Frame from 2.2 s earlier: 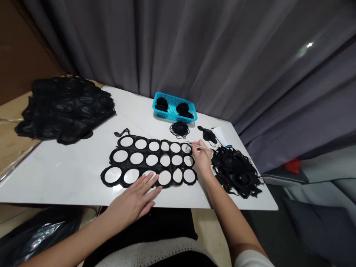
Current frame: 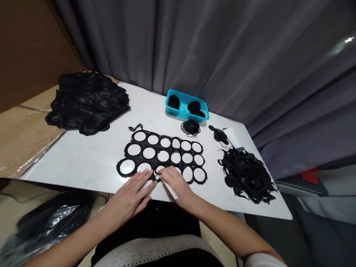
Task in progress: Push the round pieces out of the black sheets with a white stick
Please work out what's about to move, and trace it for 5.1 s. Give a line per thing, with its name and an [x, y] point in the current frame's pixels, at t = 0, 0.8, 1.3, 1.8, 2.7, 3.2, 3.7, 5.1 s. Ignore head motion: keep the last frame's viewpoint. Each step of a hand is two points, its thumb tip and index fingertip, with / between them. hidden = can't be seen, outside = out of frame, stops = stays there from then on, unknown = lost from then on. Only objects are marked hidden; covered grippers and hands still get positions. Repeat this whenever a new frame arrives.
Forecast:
white stick: [169, 188] [181, 141] [183, 149] [176, 154] [173, 157] [182, 131] [174, 139] [162, 132]
bunch of thin black rings: [158, 173] [167, 148] [166, 157] [164, 153] [166, 148] [168, 135] [163, 139] [150, 135]
left hand: [147, 193]/[158, 183] [157, 167]/[159, 154] [161, 148]/[166, 134] [152, 172]/[159, 162] [151, 171]/[159, 163] [155, 161]/[160, 150] [155, 160]/[160, 149] [146, 160]/[146, 147]
right hand: [162, 178]/[158, 177] [168, 144]/[174, 146] [172, 157]/[177, 157] [163, 157]/[168, 160] [171, 149]/[169, 152] [169, 135]/[172, 137] [163, 144]/[167, 145] [150, 138]/[156, 140]

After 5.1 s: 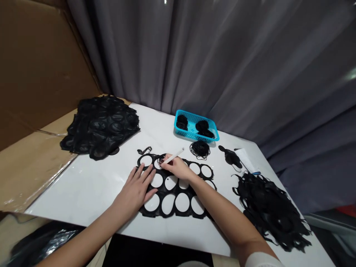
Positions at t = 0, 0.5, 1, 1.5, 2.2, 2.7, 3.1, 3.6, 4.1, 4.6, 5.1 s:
white stick: [173, 156] [170, 160] [188, 137] [178, 137] [155, 157] [166, 139] [169, 145] [152, 176] [146, 191] [163, 160] [147, 197]
bunch of thin black rings: [161, 159] [160, 161] [175, 143] [162, 144] [144, 159] [162, 139] [150, 154] [138, 179] [136, 181] [148, 166] [131, 200]
left hand: [156, 188]/[156, 171] [156, 188]/[156, 172] [156, 188]/[156, 172] [151, 185]/[147, 170] [144, 185]/[144, 170] [144, 184]/[144, 171] [139, 192]/[140, 179] [136, 205]/[139, 189] [135, 205]/[139, 190] [125, 217]/[131, 205] [122, 232]/[131, 216]
right hand: [161, 163]/[167, 164] [159, 168]/[163, 171] [179, 138]/[180, 141] [163, 140]/[170, 142] [144, 165]/[149, 165] [165, 143]/[164, 146] [153, 151]/[161, 152] [139, 185]/[144, 187] [143, 178]/[143, 182] [145, 169]/[153, 169] [131, 210]/[139, 213]

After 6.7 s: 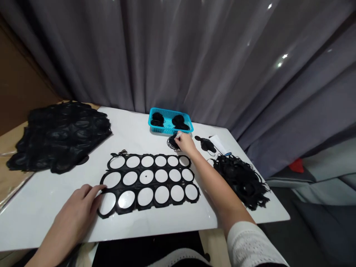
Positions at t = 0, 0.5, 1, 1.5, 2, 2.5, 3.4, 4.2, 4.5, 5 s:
white stick: [183, 137] [199, 155] [198, 160] [198, 159] [194, 168] [210, 152] [199, 182] [218, 184] [209, 196] [208, 201]
bunch of thin black rings: hidden hidden hidden hidden hidden [194, 154] [189, 173] [197, 179] [194, 187] [194, 187]
left hand: [101, 193]/[105, 187] [170, 180]/[176, 175] [180, 184]/[186, 172] [181, 184]/[186, 172] [180, 184]/[186, 173] [179, 186]/[187, 175] [178, 192]/[187, 180] [181, 208]/[192, 197] stops
right hand: [176, 138]/[177, 139] [188, 158]/[189, 160] [187, 161]/[189, 164] [188, 161]/[189, 162] [186, 166]/[185, 166] [201, 154]/[202, 156] [190, 180]/[190, 183] [202, 184]/[203, 187] [197, 196]/[199, 200] [195, 196]/[197, 202]

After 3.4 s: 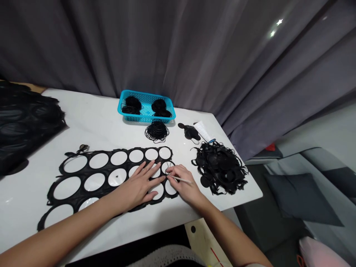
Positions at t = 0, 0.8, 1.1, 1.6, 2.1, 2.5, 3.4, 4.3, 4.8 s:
white stick: [179, 179] [199, 180] [189, 193] [187, 199] [209, 162] [176, 189] [167, 209] [168, 174] [165, 182]
bunch of thin black rings: [168, 170] [176, 176] [173, 186] [173, 186] [197, 157] [158, 189] [156, 192] [152, 172] [153, 173]
left hand: [157, 191]/[166, 177] [159, 209]/[171, 196] [158, 208]/[171, 197] [158, 208]/[171, 197] [158, 210]/[171, 198] [142, 222]/[153, 204] [141, 220]/[153, 205] [147, 201]/[153, 182] [146, 201]/[153, 183]
right hand: [169, 177]/[169, 181] [181, 182]/[183, 184] [176, 194]/[178, 199] [174, 196]/[176, 202] [199, 160]/[196, 161] [163, 192]/[164, 196] [163, 195]/[156, 190] [155, 179]/[155, 182] [154, 182]/[155, 186]

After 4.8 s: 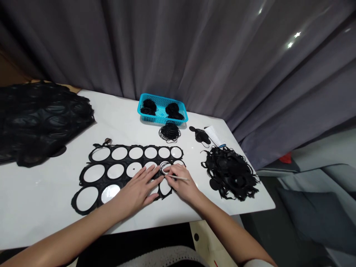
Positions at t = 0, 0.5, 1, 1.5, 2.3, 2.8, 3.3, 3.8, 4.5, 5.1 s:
white stick: [176, 177] [192, 141] [176, 152] [175, 159] [195, 133] [161, 153] [158, 165] [189, 131] [163, 173] [169, 157]
bunch of thin black rings: [165, 168] [181, 144] [163, 151] [163, 152] [186, 135] [149, 153] [148, 155] [178, 139] [150, 170] [159, 153]
left hand: [158, 193]/[165, 177] [158, 191]/[164, 175] [159, 176]/[163, 161] [158, 176]/[163, 161] [150, 181]/[157, 165] [146, 179]/[148, 163] [145, 179]/[149, 163] [145, 178]/[148, 164] [143, 195]/[149, 179] [141, 194]/[148, 181]
right hand: [166, 177]/[167, 180] [185, 142]/[187, 145] [165, 156]/[166, 158] [164, 159]/[166, 162] [189, 133]/[188, 134] [151, 158]/[151, 159] [149, 164]/[148, 165] [180, 131]/[179, 133] [151, 177]/[152, 180] [166, 155]/[162, 155]

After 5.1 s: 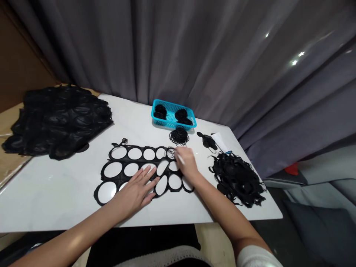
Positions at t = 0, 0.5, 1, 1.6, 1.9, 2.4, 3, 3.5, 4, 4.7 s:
white stick: [180, 158] [191, 167] [178, 196] [179, 196] [178, 197] [171, 213] [185, 161] [162, 196] [154, 217] [166, 163]
bunch of thin black rings: [171, 154] [169, 169] [163, 189] [163, 190] [164, 190] [162, 189] [165, 169] [148, 193] [144, 194] [150, 170]
left hand: [154, 192]/[160, 180] [154, 211]/[161, 198] [153, 213]/[162, 201] [153, 213]/[161, 201] [152, 213]/[161, 201] [151, 212]/[161, 202] [142, 214]/[150, 201] [135, 218]/[144, 205] [135, 217]/[144, 205] [143, 197]/[147, 182]
right hand: [177, 156]/[173, 156] [174, 170]/[176, 172] [165, 197]/[170, 202] [165, 197]/[171, 202] [165, 198]/[170, 203] [164, 204]/[161, 202] [168, 166]/[176, 166] [147, 202]/[153, 205] [148, 206]/[146, 205] [153, 171]/[159, 171]

